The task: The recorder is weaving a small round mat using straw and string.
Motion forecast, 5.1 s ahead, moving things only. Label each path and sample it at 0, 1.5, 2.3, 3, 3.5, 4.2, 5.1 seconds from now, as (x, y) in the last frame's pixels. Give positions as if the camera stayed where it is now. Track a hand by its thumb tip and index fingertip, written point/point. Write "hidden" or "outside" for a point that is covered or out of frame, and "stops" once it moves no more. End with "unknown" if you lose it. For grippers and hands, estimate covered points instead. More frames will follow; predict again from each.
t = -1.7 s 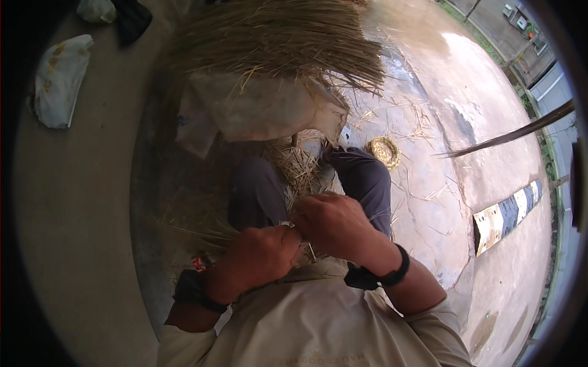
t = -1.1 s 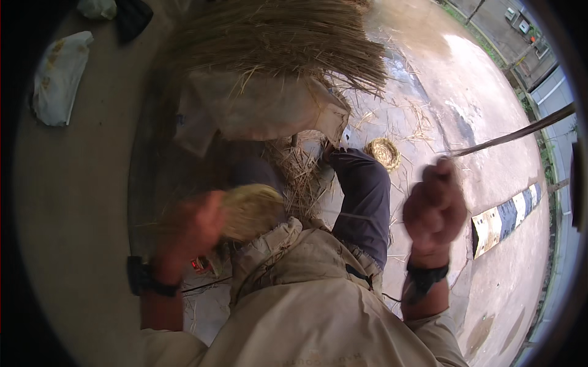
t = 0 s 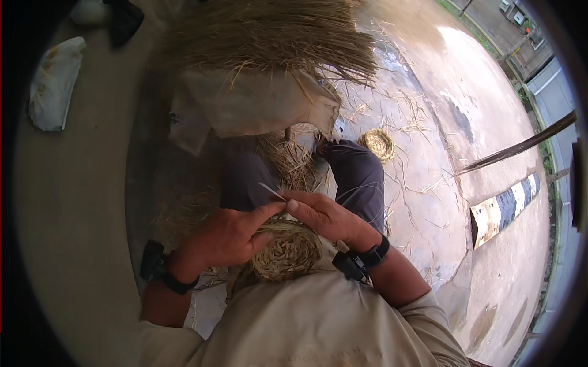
partly woven round straw mat: (285, 250) (300, 253) (297, 239) (259, 206) (185, 195) (281, 226) (285, 229)
long metal needle: (273, 192) hidden hidden hidden hidden (290, 238) (256, 202)
thin white string: hidden (360, 188) (370, 194) (377, 197) hidden hidden hidden
left hand: (268, 237)/(280, 208) (283, 237)/(274, 235) (279, 234)/(280, 227) (234, 197)/(225, 205) (163, 192)/(159, 200) (257, 221)/(251, 221) (269, 236)/(265, 229)
right hand: (291, 210)/(278, 194) (323, 238)/(331, 244) (285, 291)/(268, 282) (440, 207)/(433, 200) (490, 205)/(486, 206) (299, 247)/(297, 241) (289, 243)/(293, 242)

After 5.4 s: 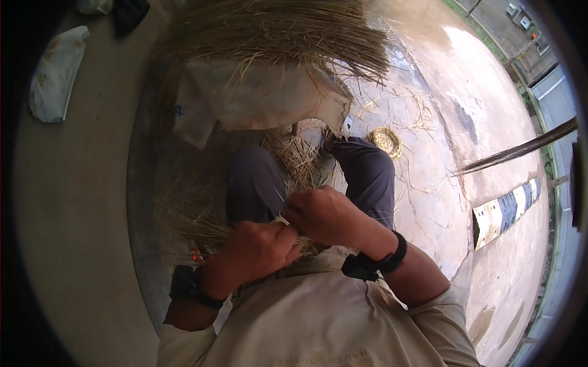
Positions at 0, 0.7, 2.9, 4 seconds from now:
partly woven round straw mat: (303, 243) (192, 198) (309, 248) (275, 196)
long metal needle: (284, 206) (402, 205) (275, 197) hidden
thin white string: hidden (305, 193) hidden (371, 194)
left hand: (296, 245)/(285, 240) (175, 196)/(167, 194) (288, 233)/(290, 224) (248, 189)/(240, 195)
right hand: (292, 214)/(296, 213) (417, 203)/(415, 196) (316, 199)/(307, 205) (451, 204)/(442, 199)

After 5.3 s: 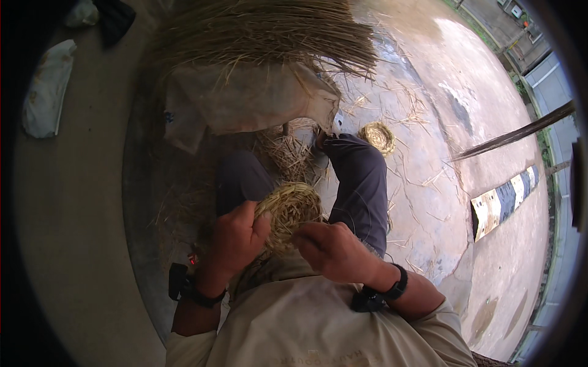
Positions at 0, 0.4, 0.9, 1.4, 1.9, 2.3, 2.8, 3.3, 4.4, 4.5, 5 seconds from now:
partly woven round straw mat: (290, 217) (297, 217) (295, 213) (303, 210) (305, 239) (259, 217) (152, 216) (279, 250) (289, 250) (292, 249) (291, 234)
long metal needle: (288, 236) (287, 232) (286, 228) (268, 191) (296, 212) (295, 208) (294, 203) (294, 198) (298, 196) (346, 158) (258, 293)
thin white string: (366, 204) (365, 205) (366, 209) (355, 211) (340, 215) (323, 219) (329, 211) hidden hidden hidden (360, 178)
left hand: (265, 214)/(258, 211) (267, 216)/(260, 217) (269, 217)/(260, 218) (278, 223)/(272, 211) (293, 241)/(287, 232) (233, 221)/(229, 211) (135, 213)/(130, 213) (264, 235)/(273, 209) (265, 237)/(259, 232) (269, 234)/(265, 229) (269, 233)/(270, 222)
right hand: (300, 244)/(297, 241) (302, 247)/(298, 240) (298, 244)/(296, 237) (296, 239)/(300, 236) (290, 197)/(290, 192) (399, 166)/(369, 162) (503, 181)/(499, 174) (305, 225)/(296, 214) (304, 220)/(308, 221) (326, 192)/(318, 198) (272, 288)/(257, 284)

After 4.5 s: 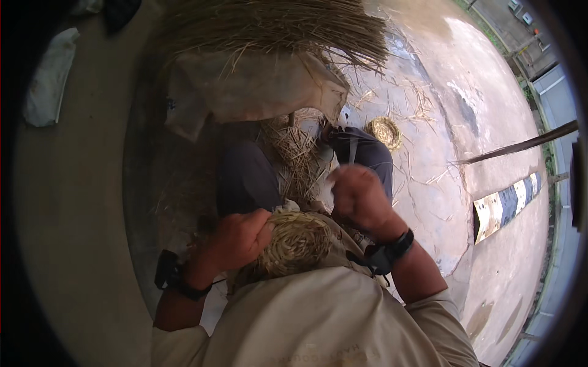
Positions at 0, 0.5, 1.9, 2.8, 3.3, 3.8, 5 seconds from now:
partly woven round straw mat: (294, 244) (293, 228) (292, 211) (298, 237) (284, 224) (149, 212) (295, 250)
long metal needle: (353, 152) (258, 288) (288, 231) (278, 213) hidden hidden (334, 147)
thin white string: hidden (366, 174) (368, 185) hidden hidden (331, 204) hidden
left hand: (271, 228)/(267, 222) (271, 226)/(272, 215) (269, 216)/(260, 212) (291, 237)/(282, 230) (264, 226)/(254, 220) (135, 209)/(127, 210) (277, 235)/(294, 214)
right hand: (331, 187)/(322, 192) (272, 283)/(257, 279) (301, 243)/(301, 236) (290, 207)/(298, 204) (346, 144)/(319, 143) (515, 184)/(512, 177) (325, 175)/(322, 192)

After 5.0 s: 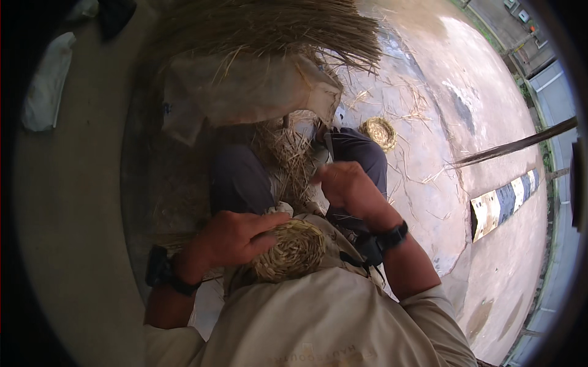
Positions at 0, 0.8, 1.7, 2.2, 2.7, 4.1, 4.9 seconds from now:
partly woven round straw mat: (289, 250) (302, 249) (240, 197) (272, 233) (279, 259) (229, 214) (272, 208)
long metal needle: (328, 148) hidden hidden hidden hidden (334, 248) (267, 226)
left hand: (272, 236)/(288, 215) (277, 234)/(281, 218) (215, 195)/(215, 195) (242, 229)/(239, 227) (253, 260)/(251, 252) (200, 221)/(201, 222) (248, 219)/(244, 212)
right hand: (320, 176)/(316, 193) (336, 146)/(318, 149) (478, 185)/(471, 177) (309, 205)/(312, 190) (287, 236)/(292, 236) (349, 269)/(341, 256) (283, 245)/(278, 235)

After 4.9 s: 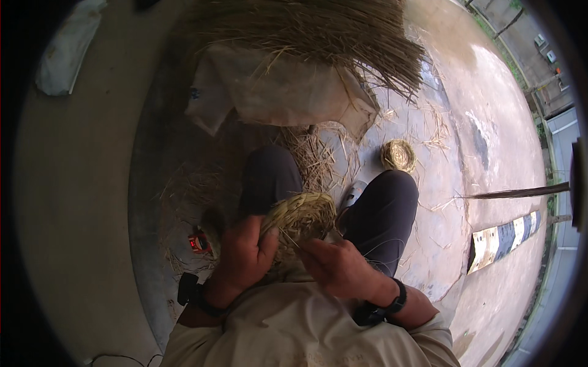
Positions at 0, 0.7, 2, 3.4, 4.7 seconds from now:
partly woven round straw mat: (300, 223) (320, 221) (178, 200) (318, 256) (308, 234)
long metal needle: (292, 241) (279, 186) hidden (331, 215) hidden
thin white string: hidden (390, 238) (348, 231) hidden (383, 217)
left hand: (274, 231)/(270, 223) (292, 232)/(290, 217) (157, 195)/(153, 188) (298, 237)/(307, 219) (283, 213)/(277, 215)
right hand: (306, 262)/(301, 251) (306, 253)/(304, 245) (513, 222)/(509, 217) (335, 236)/(337, 237) (425, 232)/(415, 222)

